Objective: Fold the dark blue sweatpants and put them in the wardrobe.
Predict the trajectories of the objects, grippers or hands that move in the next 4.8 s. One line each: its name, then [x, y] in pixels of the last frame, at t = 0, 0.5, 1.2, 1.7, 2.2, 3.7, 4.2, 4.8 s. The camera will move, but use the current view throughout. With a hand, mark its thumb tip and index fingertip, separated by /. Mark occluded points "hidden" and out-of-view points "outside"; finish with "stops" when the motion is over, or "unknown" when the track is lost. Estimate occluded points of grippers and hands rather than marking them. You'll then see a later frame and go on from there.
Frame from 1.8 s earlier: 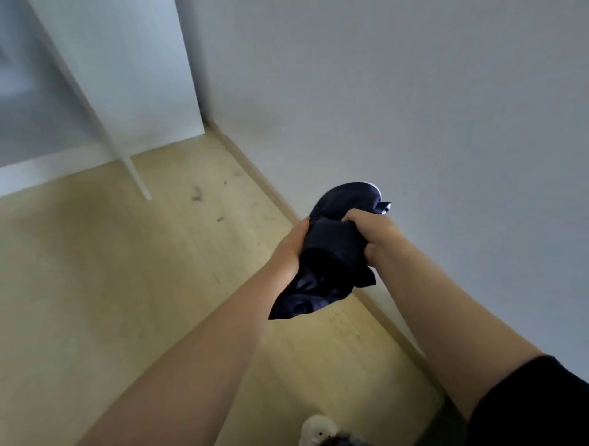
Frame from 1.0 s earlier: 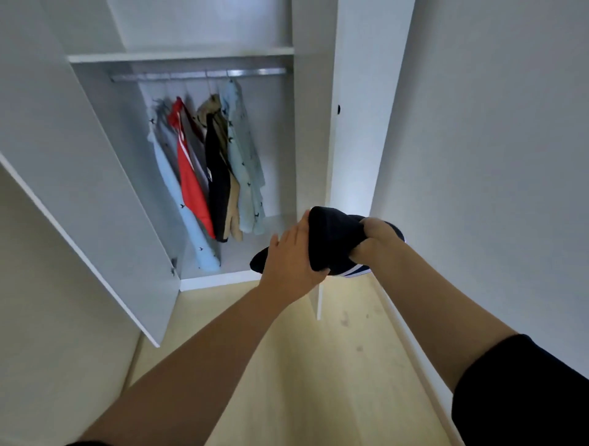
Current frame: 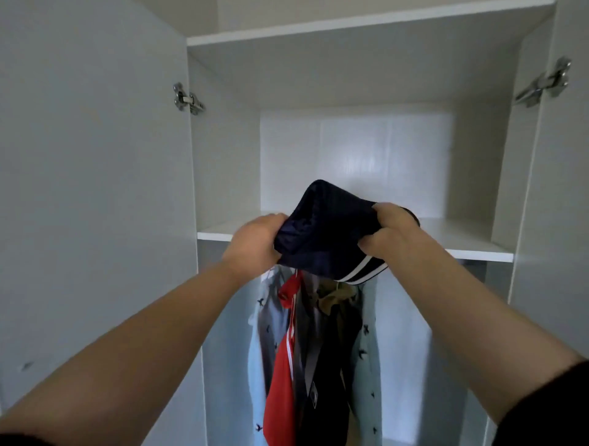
folded navy striped sweatpants: [331, 233] [283, 227] [273, 213] [266, 207] [266, 206] hidden hidden hidden
left hand: [281, 241]/[287, 224] [254, 228]/[257, 225] [257, 222]/[255, 214] [256, 221]/[253, 212] [256, 222]/[253, 219] unknown
right hand: [358, 215]/[354, 208] [310, 223]/[308, 223] [282, 226]/[277, 212] [276, 218]/[276, 205] [280, 216]/[279, 203] unknown

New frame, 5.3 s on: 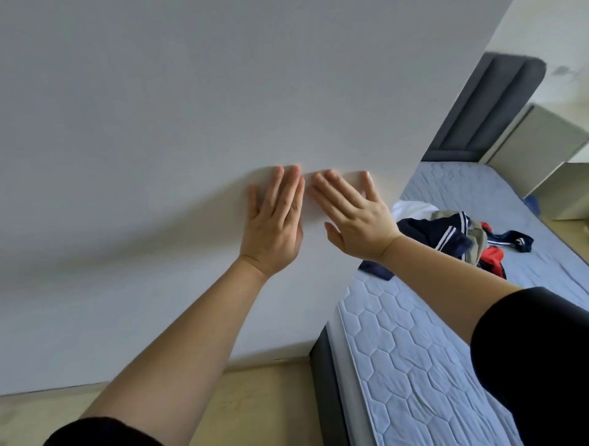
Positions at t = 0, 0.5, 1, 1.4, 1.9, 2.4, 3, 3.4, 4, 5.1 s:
dark blue sweatpants with white side stripes: [436, 237] [436, 237] [436, 237] [436, 237] [436, 237] [409, 252] [408, 255] [408, 251] [418, 272] [473, 309]
left hand: [291, 209]/[294, 170] [364, 260]/[362, 228] [407, 283]/[404, 253] [380, 317]/[371, 295] [372, 298]/[360, 285] [372, 299]/[363, 285] [371, 301]/[362, 287] [371, 299]/[362, 285] [372, 307]/[370, 307] [478, 347]/[461, 337]
right hand: [329, 213]/[313, 180] [412, 243]/[402, 213] [443, 273]/[440, 246] [411, 308]/[410, 288] [377, 281]/[380, 263] [387, 281]/[388, 284] [388, 298]/[389, 293] [389, 283]/[399, 270] [395, 313]/[394, 313] [504, 303]/[510, 305]

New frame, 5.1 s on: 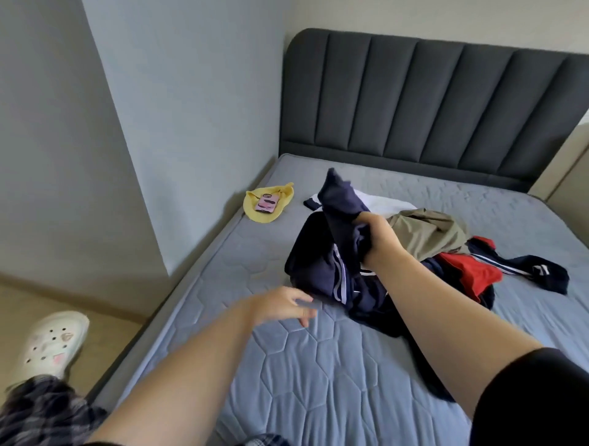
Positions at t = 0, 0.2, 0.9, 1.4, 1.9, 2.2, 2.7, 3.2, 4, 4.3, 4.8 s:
dark blue sweatpants with white side stripes: [336, 257] [311, 242] [222, 317] [248, 330] [252, 306] [253, 308] [225, 329] [216, 328] [228, 330] [222, 326] [219, 323]
left hand: [317, 309]/[312, 301] [300, 278]/[270, 250] [200, 288]/[207, 255] [236, 383]/[246, 328] [248, 329]/[269, 294] [255, 330]/[272, 296] [204, 348]/[198, 340] [175, 345]/[188, 334] [161, 367]/[162, 359] [213, 391]/[215, 369] [209, 362]/[220, 352]
right hand: [350, 227]/[352, 226] [314, 212]/[308, 214] [246, 243]/[273, 246] [267, 404]/[308, 350] [277, 358]/[312, 334] [284, 357]/[312, 334] [232, 359]/[254, 327] [190, 378]/[203, 356] [261, 354]/[283, 324] [254, 349]/[250, 368] [245, 366]/[235, 345]

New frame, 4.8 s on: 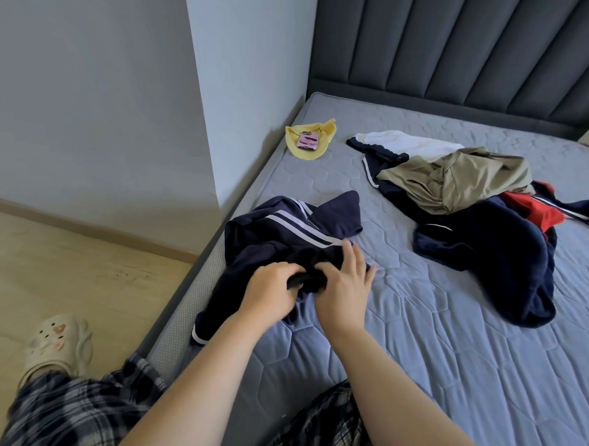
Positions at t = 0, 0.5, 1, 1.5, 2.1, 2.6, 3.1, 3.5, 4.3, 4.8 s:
dark blue sweatpants with white side stripes: [281, 253] [305, 232] outside outside outside outside outside outside hidden outside
left hand: [295, 280]/[306, 271] [289, 135]/[313, 131] unknown
right hand: [334, 285]/[320, 265] [400, 130]/[383, 127] unknown

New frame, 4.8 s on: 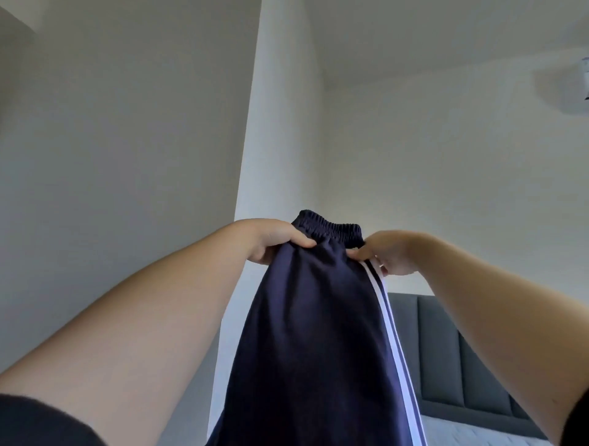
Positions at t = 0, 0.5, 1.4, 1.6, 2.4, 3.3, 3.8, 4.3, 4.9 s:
dark blue sweatpants with white side stripes: [318, 345] [331, 194] outside outside outside outside outside outside outside
left hand: [313, 247]/[313, 253] [333, 46]/[344, 26] outside outside outside outside outside outside outside
right hand: [342, 257]/[347, 261] [400, 53]/[395, 43] outside outside outside outside outside outside outside

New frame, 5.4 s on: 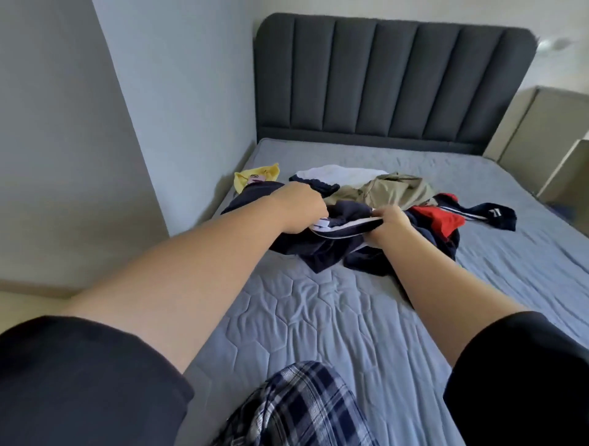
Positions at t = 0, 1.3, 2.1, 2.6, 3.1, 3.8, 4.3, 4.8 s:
dark blue sweatpants with white side stripes: [308, 230] [294, 285] [303, 292] [296, 288] [293, 288] [299, 291] [303, 290] [300, 294]
left hand: [302, 207]/[307, 219] [346, 324]/[341, 305] [381, 350]/[383, 355] [346, 306]/[349, 305] [353, 338]/[359, 341] [378, 344]/[377, 327] [363, 337]/[362, 316] [307, 305]/[303, 286]
right hand: [366, 211]/[364, 208] [425, 331]/[436, 347] [463, 367]/[470, 360] [433, 303]/[431, 302] [449, 357]/[475, 361] [460, 329]/[473, 347] [427, 334]/[438, 313] [340, 308]/[344, 287]

